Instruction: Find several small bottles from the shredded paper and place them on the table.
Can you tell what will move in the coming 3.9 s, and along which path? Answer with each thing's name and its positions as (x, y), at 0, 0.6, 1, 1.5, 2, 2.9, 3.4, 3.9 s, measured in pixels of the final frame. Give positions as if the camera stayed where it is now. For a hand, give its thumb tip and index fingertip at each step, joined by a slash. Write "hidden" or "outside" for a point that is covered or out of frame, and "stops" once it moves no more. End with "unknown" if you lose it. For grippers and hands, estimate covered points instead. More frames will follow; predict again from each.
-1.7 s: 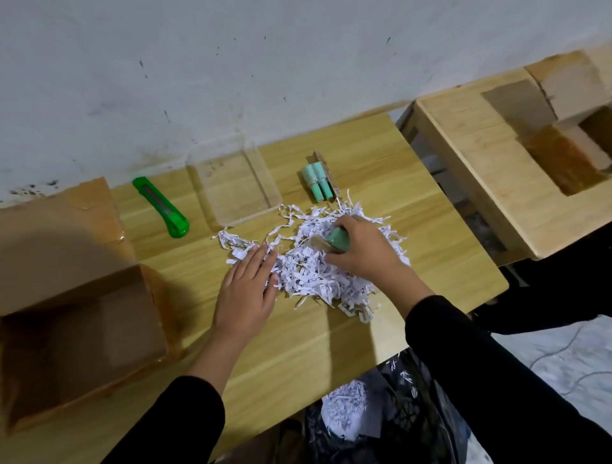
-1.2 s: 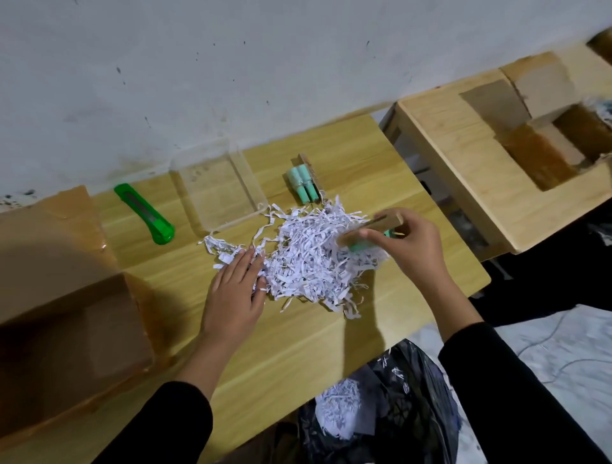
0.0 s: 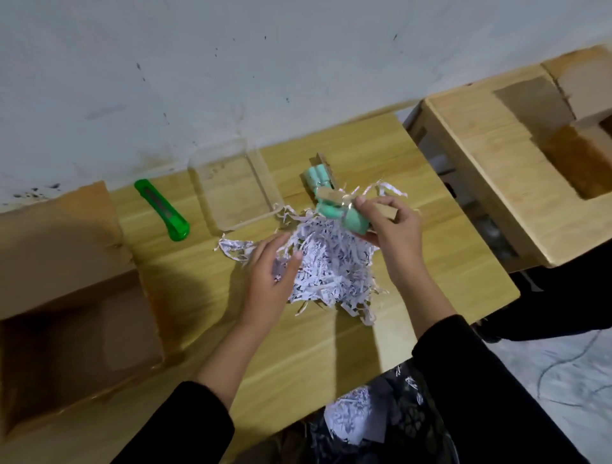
mint green bottle on cardboard strip: (350, 210) (342, 223) (337, 233) (389, 177) (370, 170) (364, 180) stops
pile of white shredded paper: (325, 260) (325, 260) (325, 260) (325, 260) (325, 260) (321, 286) (313, 302) (319, 301)
left hand: (299, 252)/(292, 233) (314, 239)/(316, 229) (308, 244)/(315, 241) (289, 267)/(293, 260) (292, 269)/(297, 265) (290, 286)/(289, 279) (279, 266)/(268, 247) (304, 370)/(279, 269)
right hand: (359, 199)/(369, 206) (349, 216)/(359, 218) (341, 223)/(353, 225) (389, 173)/(410, 178) (366, 177)/(378, 170) (324, 258)/(319, 248) (348, 254)/(349, 241) (338, 391)/(350, 284)

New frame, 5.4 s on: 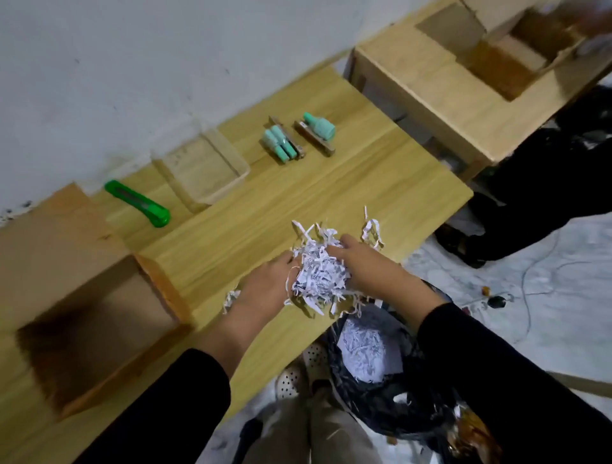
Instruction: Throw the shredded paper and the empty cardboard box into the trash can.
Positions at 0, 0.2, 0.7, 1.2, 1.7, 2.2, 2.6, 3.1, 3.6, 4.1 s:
pile of white shredded paper: (320, 271) (356, 271) (414, 323) (380, 355) (365, 356) stops
open brown cardboard box: (94, 311) (94, 311) (94, 311) (94, 311) (94, 311) (94, 311) (94, 311) (100, 290) (445, 184) (469, 340)
left hand: (295, 266)/(299, 265) (355, 260)/(354, 259) (447, 349)/(458, 309) (444, 363)/(444, 327) (453, 324)/(447, 296) (322, 257)/(310, 231) (47, 349)/(12, 345) (44, 363)/(16, 341) (375, 208)/(359, 172) (434, 327)/(427, 304)
right hand: (356, 275)/(328, 253) (402, 292)/(381, 255) (463, 374)/(483, 334) (457, 381)/(473, 343) (463, 350)/(477, 308) (357, 274)/(358, 228) (180, 311)/(180, 272) (174, 292)/(157, 257) (500, 232)/(505, 188) (510, 386)/(513, 357)

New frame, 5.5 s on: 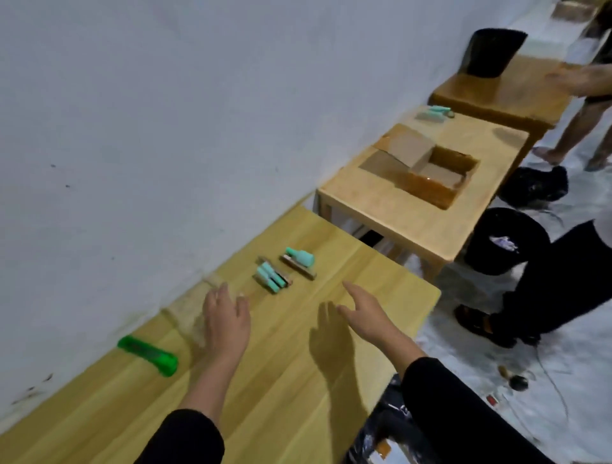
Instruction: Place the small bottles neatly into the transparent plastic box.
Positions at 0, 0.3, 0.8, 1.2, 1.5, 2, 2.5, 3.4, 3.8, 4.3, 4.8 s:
mint green bottle on cardboard strip: (300, 261) (300, 261) (264, 262) (257, 262) (253, 263) (263, 260) (231, 256) (204, 291) (204, 294) (209, 291) (212, 293)
pair of slim green bottles on cardboard: (273, 276) (273, 276) (256, 279) (247, 279) (243, 279) (253, 273) (220, 272) (198, 312) (202, 314) (199, 313) (193, 312)
transparent plastic box: (196, 308) (196, 308) (206, 307) (209, 302) (207, 302) (208, 302) (207, 301) (208, 308) stops
left hand: (237, 296)/(221, 287) (190, 315)/(163, 308) (187, 319)/(166, 310) (190, 314)/(169, 307) (188, 315)/(168, 306) (190, 314)/(170, 305) (190, 312)/(170, 302) (192, 324)/(173, 311) (191, 323)/(175, 311) (192, 326)/(178, 316) (194, 327)/(180, 317)
right hand: (335, 302)/(342, 278) (293, 272)/(306, 247) (245, 284)/(267, 247) (238, 288)/(247, 249) (235, 288)/(242, 257) (245, 282)/(250, 255) (212, 284)/(210, 251) (197, 323)/(186, 290) (209, 325)/(201, 285) (200, 333)/(208, 281) (208, 324)/(212, 285)

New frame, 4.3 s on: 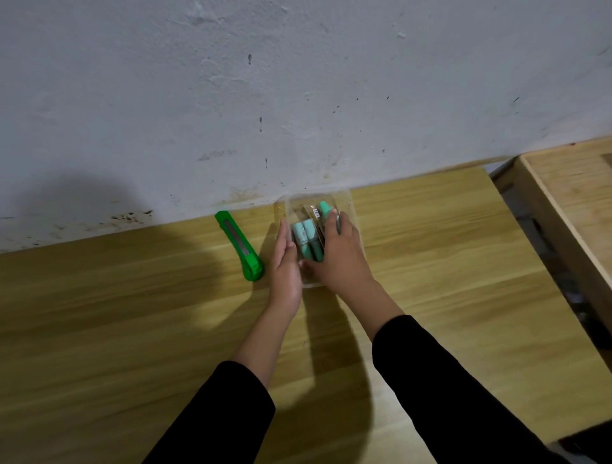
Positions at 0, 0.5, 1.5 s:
right hand: (300, 260)/(335, 205) (312, 255)/(337, 212) (348, 225)/(349, 208)

